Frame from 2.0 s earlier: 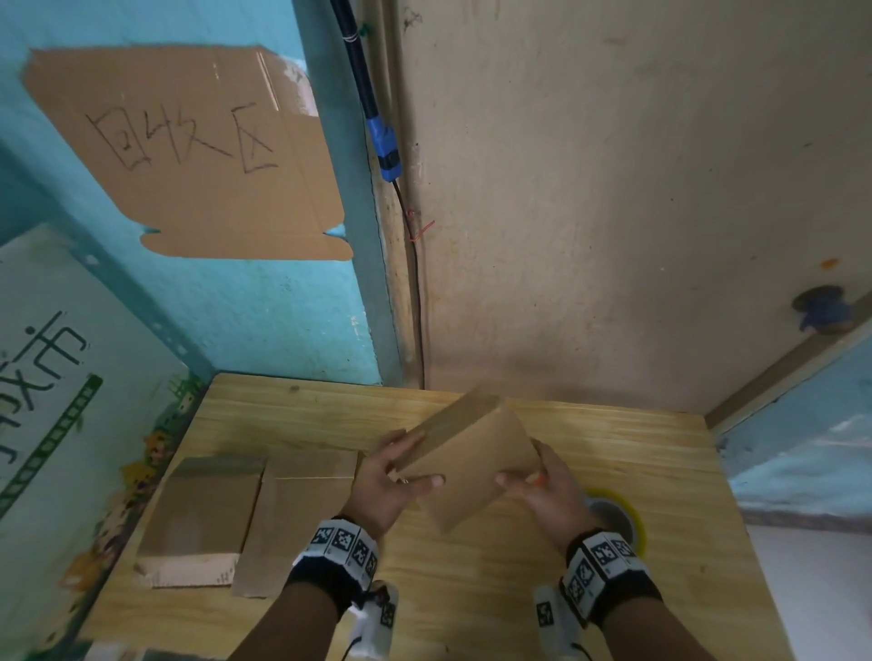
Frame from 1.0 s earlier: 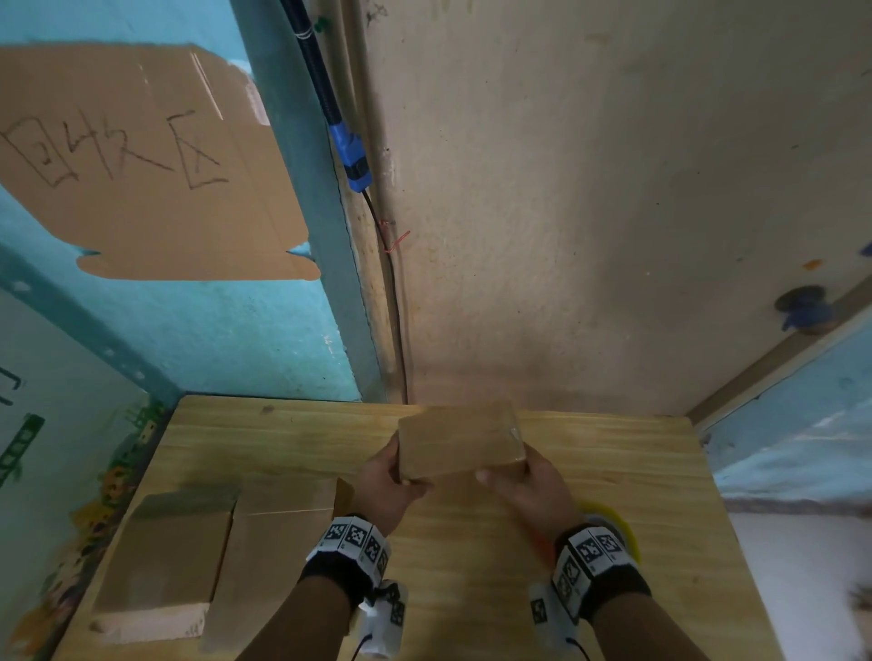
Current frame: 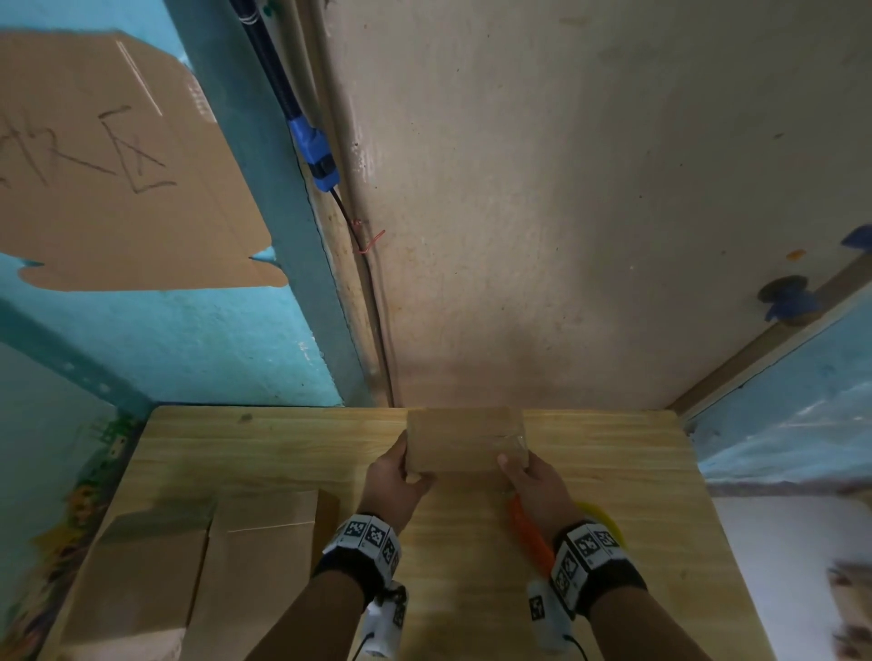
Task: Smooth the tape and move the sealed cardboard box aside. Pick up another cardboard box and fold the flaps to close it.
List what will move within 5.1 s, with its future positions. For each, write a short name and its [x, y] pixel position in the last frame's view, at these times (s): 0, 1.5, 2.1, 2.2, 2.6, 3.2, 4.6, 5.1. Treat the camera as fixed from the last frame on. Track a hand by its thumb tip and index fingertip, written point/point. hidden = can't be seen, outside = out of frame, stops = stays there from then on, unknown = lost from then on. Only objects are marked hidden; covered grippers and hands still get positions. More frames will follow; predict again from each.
brown cardboard box with flaps: [256, 572] [276, 577] [323, 608] [331, 607] [362, 565] [389, 551] [415, 564] [419, 564]
left hand: [435, 479]/[421, 426] [236, 540]/[231, 505] [281, 516]/[281, 546] [292, 516]/[294, 541] [329, 504]/[326, 520] [363, 545]/[332, 569] [386, 527]/[367, 545] [392, 533]/[375, 550]
right hand: [502, 450]/[498, 448] [329, 526]/[343, 479] [347, 533]/[371, 560] [353, 533]/[369, 567] [410, 507]/[399, 488] [432, 533]/[418, 516] [443, 567]/[453, 570] [445, 576]/[459, 578]

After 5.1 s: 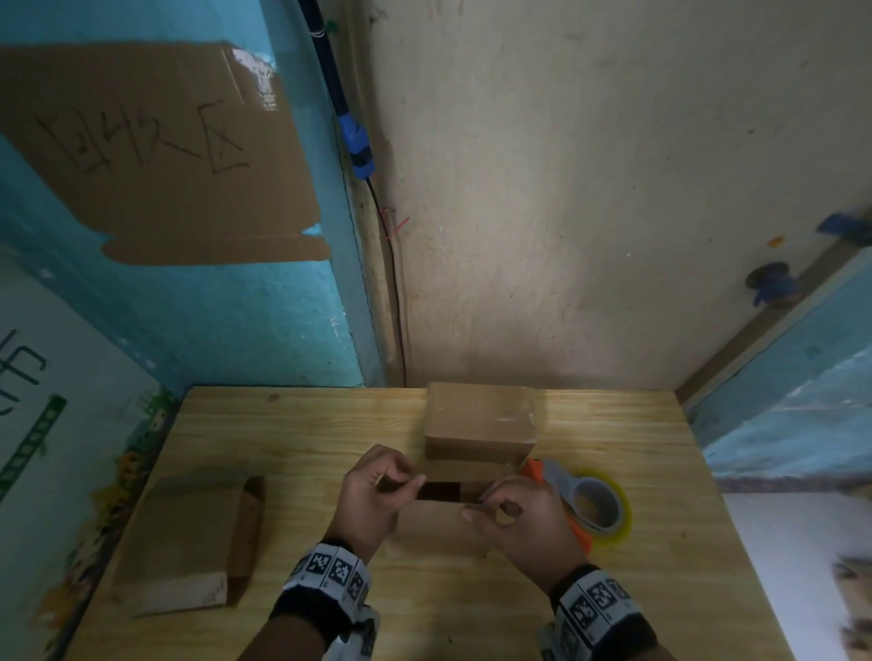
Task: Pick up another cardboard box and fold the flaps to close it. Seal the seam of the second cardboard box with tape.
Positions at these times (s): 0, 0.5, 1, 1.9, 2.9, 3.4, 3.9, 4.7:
brown cardboard box with flaps: [441, 510] [444, 509] [451, 510] [471, 504] [480, 493] [486, 494] stops
orange tape dispenser with tape roll: [582, 502] [582, 502] [582, 502] [582, 502] [582, 502] [560, 504] [564, 507] [573, 488]
left hand: [417, 480]/[405, 487] [422, 484]/[408, 494] [426, 486]/[410, 488] [452, 488]/[439, 486] [464, 480]/[449, 422] [463, 477]/[453, 426] [463, 477]/[448, 421] [458, 479]/[438, 449]
right hand: [467, 514]/[479, 517] [467, 513]/[494, 513] [469, 511]/[504, 510] [488, 504]/[497, 462] [500, 481]/[496, 458] [570, 481]/[570, 481] [588, 502]/[586, 498] [577, 505]/[584, 492]

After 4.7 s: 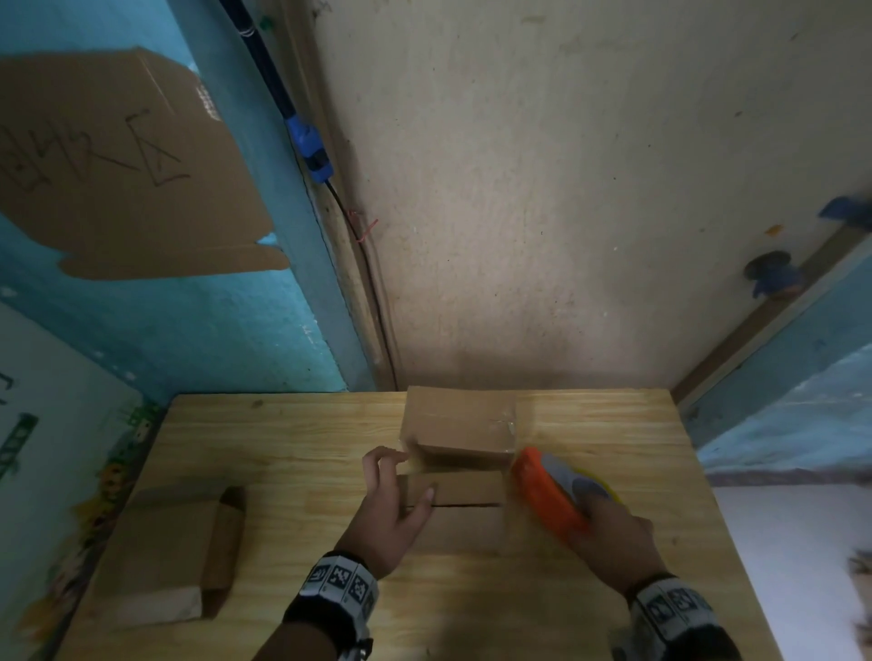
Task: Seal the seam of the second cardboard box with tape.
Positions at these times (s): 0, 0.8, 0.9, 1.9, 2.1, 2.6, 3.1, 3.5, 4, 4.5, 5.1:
brown cardboard box with flaps: [456, 510] [467, 535] [463, 542] [459, 552] stops
orange tape dispenser with tape roll: [561, 492] [521, 483] [498, 495] [485, 508] [486, 507] [484, 504] [499, 504] [471, 506] [506, 509] [480, 516] [468, 509]
left hand: [431, 491]/[411, 459] [458, 497]/[451, 472] [461, 502]/[455, 472] [424, 502]/[437, 493] [428, 489]/[444, 487] [422, 494]/[431, 487] [382, 499]/[387, 496] [385, 512]/[389, 516] [368, 492]/[369, 495] [398, 509]/[400, 512] [413, 530]/[423, 535]
right hand: [558, 514]/[567, 500] [544, 447]/[547, 482] [518, 457]/[523, 491] [505, 473]/[503, 496] [505, 471]/[505, 496] [501, 463]/[519, 504] [518, 472]/[533, 504] [484, 474]/[515, 504] [524, 478]/[538, 506] [497, 484]/[531, 519] [476, 477]/[510, 515]

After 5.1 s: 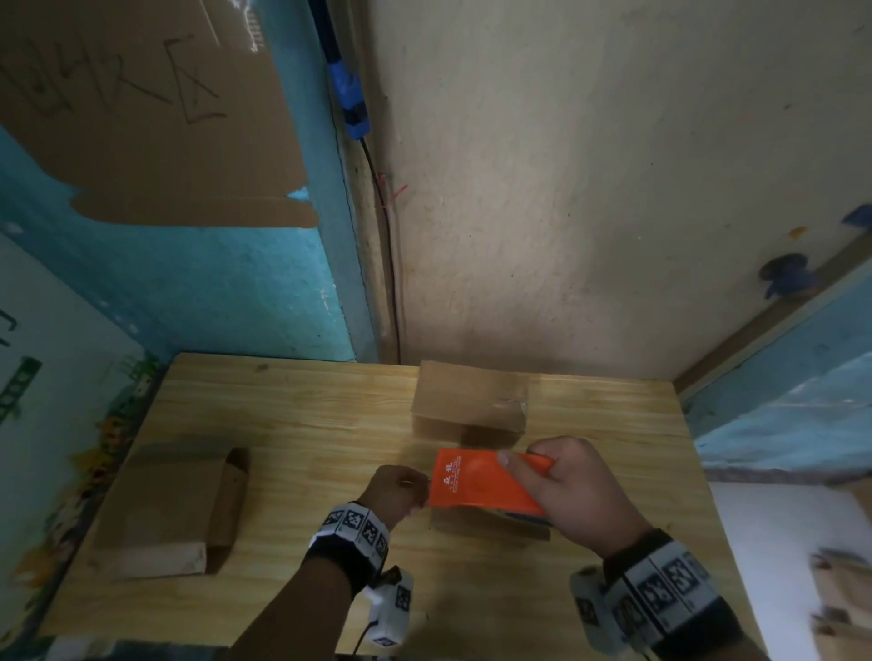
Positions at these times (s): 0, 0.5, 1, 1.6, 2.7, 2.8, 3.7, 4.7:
brown cardboard box with flaps: [486, 521] [489, 522] [496, 531] [509, 530] [505, 508] [507, 505] [517, 496] [523, 492]
orange tape dispenser with tape roll: [490, 481] [489, 481] [490, 484] [490, 482] [553, 484] [557, 484] [623, 494] [645, 513]
left hand: [419, 501]/[429, 506] [423, 504]/[406, 461] [446, 496]/[452, 459] [488, 545]/[473, 435] [486, 527]/[472, 451] stops
right hand: [499, 450]/[527, 490] [497, 445]/[537, 488] [498, 449]/[525, 487] [492, 449]/[528, 489] [551, 452]/[588, 484] [560, 453]/[589, 483] [617, 474]/[638, 494] [642, 514]/[645, 519]

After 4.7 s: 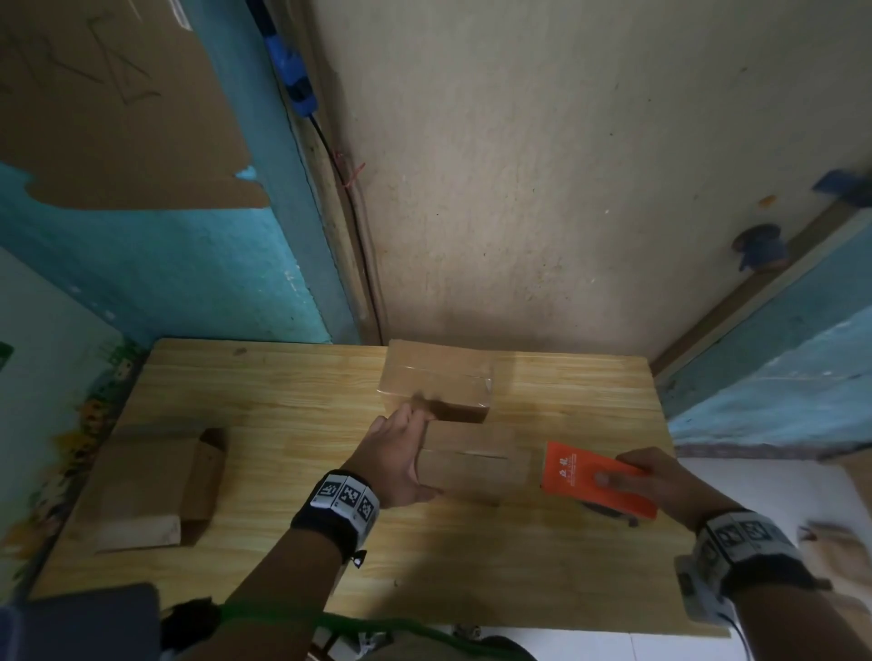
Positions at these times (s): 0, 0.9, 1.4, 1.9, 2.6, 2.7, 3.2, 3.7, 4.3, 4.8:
brown cardboard box with flaps: [467, 461] [467, 457] [466, 443] [459, 473] [461, 486] stops
orange tape dispenser with tape roll: [598, 481] [538, 458] [530, 449] [544, 435] [519, 418] [508, 418] [492, 417] [484, 420] [490, 426] [545, 420]
left hand: [443, 497]/[435, 422] [442, 487]/[437, 413] [447, 482]/[435, 410] [459, 465]/[424, 447] [468, 473]/[436, 518] [467, 473]/[433, 519] [453, 471]/[424, 463] [427, 423]/[438, 419] [429, 438]/[430, 437] [381, 425]/[382, 431]
right hand: [591, 481]/[602, 488] [519, 438]/[563, 442] [519, 427]/[561, 459] [544, 421]/[575, 466] [523, 404]/[560, 442] [510, 406]/[555, 442] [479, 393]/[512, 423] [468, 405]/[505, 427] [476, 411]/[522, 430] [532, 398]/[560, 424]

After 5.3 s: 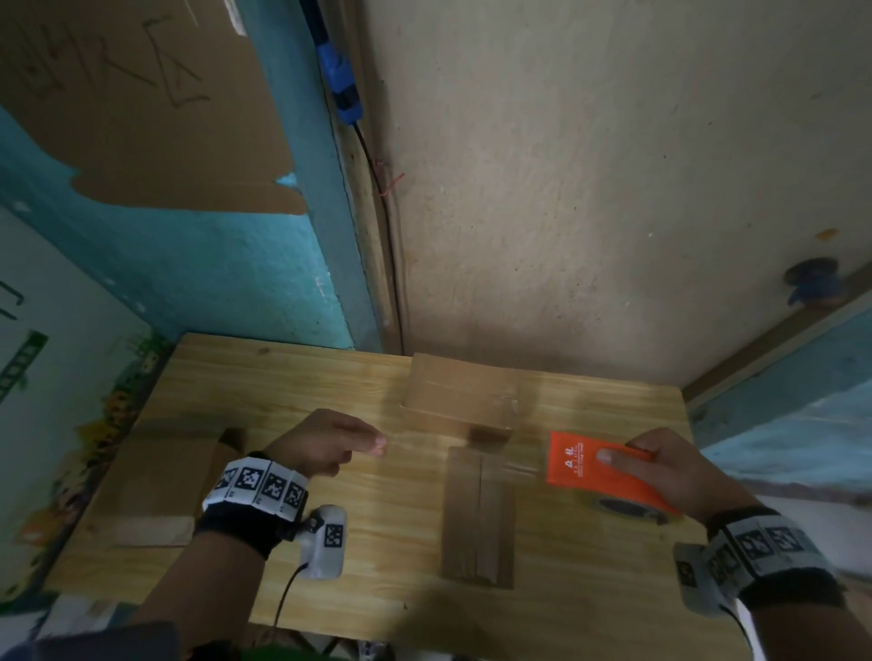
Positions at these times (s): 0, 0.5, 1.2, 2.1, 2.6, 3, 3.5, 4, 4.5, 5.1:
brown cardboard box with flaps: [478, 517] [478, 517] [478, 517] [470, 508] [479, 495] [481, 493] [477, 487] stops
orange tape dispenser with tape roll: [609, 473] [612, 480] [613, 485] [610, 481] [623, 484] [625, 480] [601, 457] [587, 455] [579, 461] [572, 472]
left hand: [382, 444]/[382, 441] [397, 430]/[401, 432] [410, 448]/[400, 435] [457, 480]/[404, 422] [463, 478]/[401, 424] [455, 485]/[403, 425] [443, 484]/[398, 422] [400, 427]/[389, 429] [409, 440]/[416, 444] [448, 442]/[431, 449]
right hand: [590, 446]/[621, 480] [603, 457]/[620, 485] [600, 459]/[621, 492] [597, 453]/[616, 485] [616, 460]/[622, 490] [627, 457]/[627, 486] [596, 438]/[620, 473] [581, 432]/[599, 464] [569, 433]/[590, 468] [558, 444]/[584, 478]

